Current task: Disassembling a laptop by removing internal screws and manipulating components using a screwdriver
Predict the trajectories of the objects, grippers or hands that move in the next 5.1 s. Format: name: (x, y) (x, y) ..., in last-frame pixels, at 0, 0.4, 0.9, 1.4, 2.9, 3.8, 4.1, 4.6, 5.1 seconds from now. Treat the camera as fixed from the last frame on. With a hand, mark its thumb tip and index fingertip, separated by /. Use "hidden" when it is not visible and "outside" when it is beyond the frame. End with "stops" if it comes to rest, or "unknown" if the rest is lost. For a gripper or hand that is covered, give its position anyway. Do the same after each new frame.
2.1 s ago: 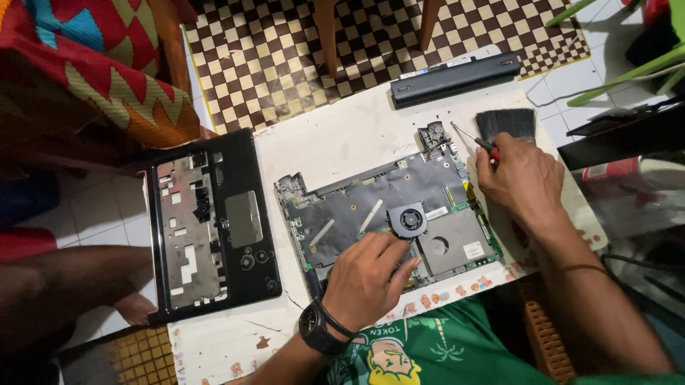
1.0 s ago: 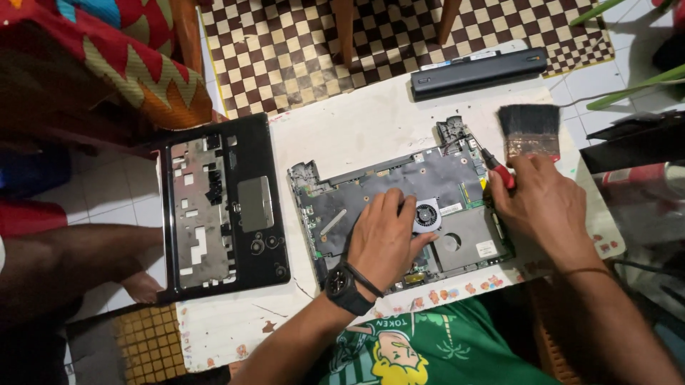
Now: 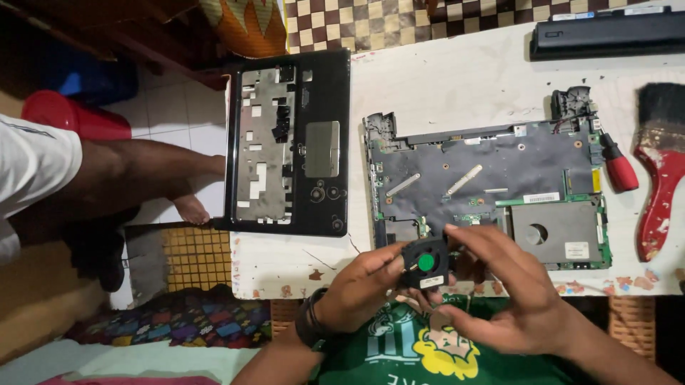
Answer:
small black cooling fan with green sticker: (425, 263) (432, 261) (405, 232) (384, 243) (382, 267) (389, 265) stops
left hand: (401, 264)/(439, 248) (407, 256)/(436, 279) (418, 253)/(409, 235) (411, 241)/(410, 255) (404, 282)/(386, 218) (407, 274)/(378, 223) stops
right hand: (439, 309)/(451, 228) (443, 285)/(447, 224) (456, 272)/(460, 209) (423, 258)/(427, 205) (431, 266)/(420, 218) (451, 278)/(464, 213) (453, 280)/(465, 214) (451, 279)/(463, 225) (449, 280)/(462, 227)

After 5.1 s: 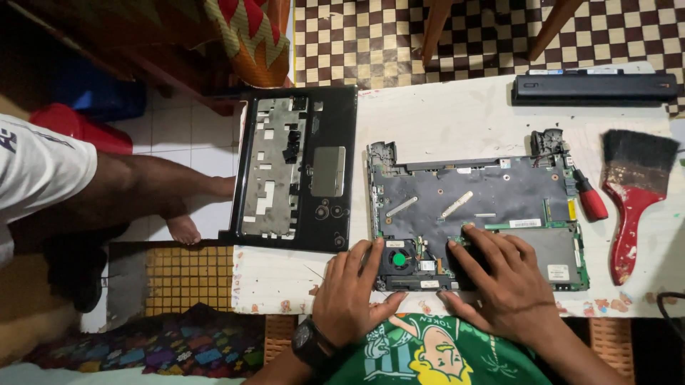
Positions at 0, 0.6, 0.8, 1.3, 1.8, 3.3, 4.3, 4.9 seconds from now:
open laptop base with motherboard: (476, 224) (476, 224) (474, 225) (475, 219) (473, 205) stops
right hand: (441, 295)/(454, 244) (439, 296)/(453, 245) (440, 296)/(452, 245) (438, 290)/(447, 242) (439, 276)/(443, 230) (525, 86)/(525, 119) (559, 110)/(546, 117) (580, 193)/(610, 206)

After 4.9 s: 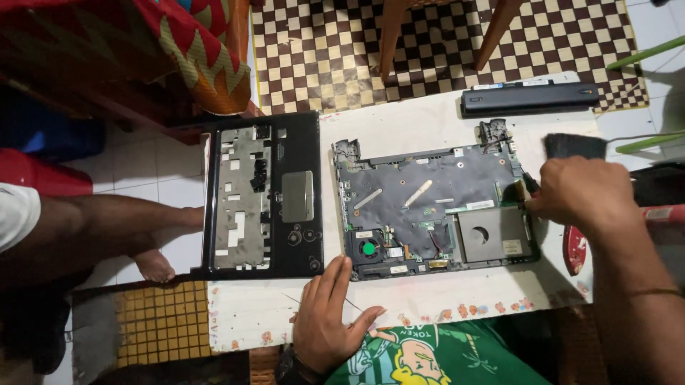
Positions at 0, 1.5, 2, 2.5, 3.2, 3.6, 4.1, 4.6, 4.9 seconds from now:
screwdriver with red and black handle: (532, 186) (497, 155) (502, 152) (557, 156) (533, 169) stops
left hand: (383, 311)/(348, 259) (383, 310)/(347, 259) (383, 310)/(347, 260) (383, 311)/(346, 260) (382, 310)/(347, 261) (382, 310)/(346, 261) (382, 310)/(347, 262) (381, 307)/(362, 264) (381, 307)/(359, 262)
right hand: (528, 196)/(555, 205) (494, 161)/(520, 183) (505, 157)/(522, 181) (564, 169)/(569, 186) (526, 185)/(542, 180) (527, 183)/(545, 165) (415, 250)/(413, 229) (398, 278)/(382, 254) (409, 273)/(397, 249)

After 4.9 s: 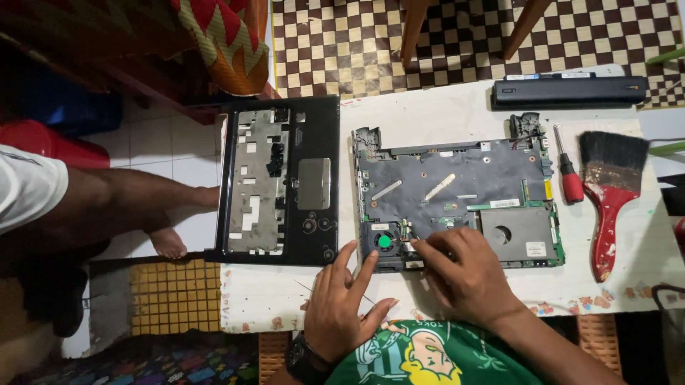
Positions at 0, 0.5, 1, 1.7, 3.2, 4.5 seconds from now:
screwdriver with red and black handle: (566, 165) (566, 165) (566, 165) (566, 165) (566, 165) (580, 156)
left hand: (395, 299)/(375, 252) (396, 300)/(367, 250) (395, 301)/(369, 253) (396, 300)/(364, 258) (396, 301)/(371, 257) (412, 251)/(410, 222)
right hand: (426, 266)/(415, 241) (419, 281)/(405, 243) (397, 284)/(398, 253) (413, 261)/(396, 231) (468, 224)/(460, 201) (586, 164)/(581, 171)

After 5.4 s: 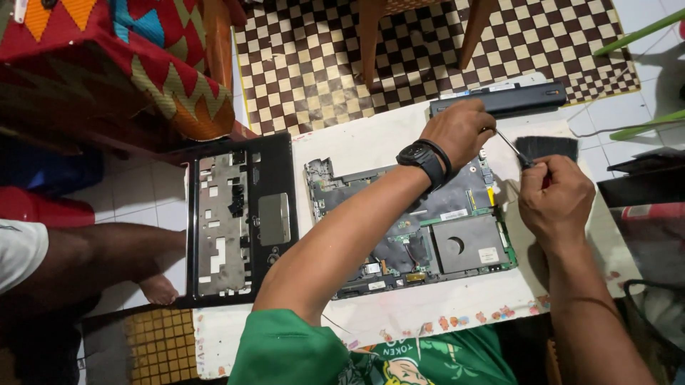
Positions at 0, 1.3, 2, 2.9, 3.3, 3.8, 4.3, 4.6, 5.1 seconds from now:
screwdriver with red and black handle: (526, 161) (526, 161) (527, 162) (473, 205) (454, 247) (440, 291) (429, 291) (428, 287) (419, 281)
tiny screw: hidden hidden hidden (437, 182) (394, 203) (387, 227) (380, 254) (379, 250) (369, 254)
left hand: (496, 131)/(493, 128) (485, 130)/(477, 138) (488, 111)/(483, 112) (434, 181)/(434, 177) (378, 210)/(385, 194) (368, 246)/(381, 242) (367, 248)/(382, 249) (370, 249)/(384, 247) (362, 252)/(371, 248)
right hand: (544, 166)/(534, 170) (542, 167)/(544, 186) (542, 167)/(539, 184) (491, 207)/(481, 208) (475, 246)/(460, 243) (465, 299)/(448, 276) (448, 299)/(438, 278) (446, 297)/(438, 274) (435, 289)/(433, 265)

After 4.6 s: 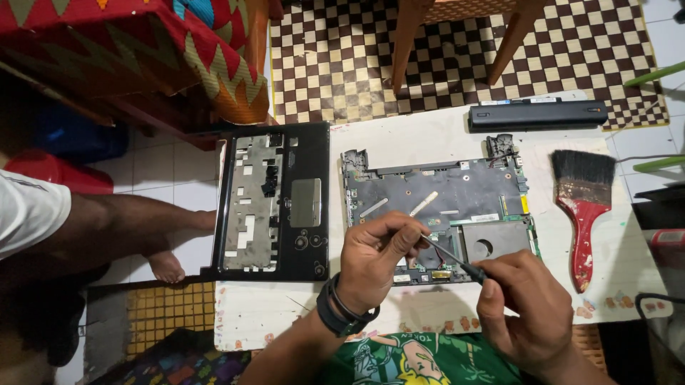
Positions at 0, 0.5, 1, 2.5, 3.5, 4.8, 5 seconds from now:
screwdriver with red and black handle: (474, 273) (465, 267) (461, 271) (390, 228) (375, 232) (359, 229) (362, 226)
tiny screw: (423, 235) (413, 237) (413, 249) hidden hidden hidden hidden
left hand: (415, 232)/(427, 234) (407, 234)/(415, 232) (407, 246)/(417, 243) (381, 285)/(367, 258) (379, 284)/(369, 257) (365, 239)/(365, 224) (367, 238)/(366, 232)
right hand: (488, 286)/(479, 265) (475, 279)/(475, 256) (476, 281)/(471, 256) (387, 234)/(389, 220) (360, 238)/(357, 211) (362, 238)/(361, 235) (358, 230)/(362, 224)

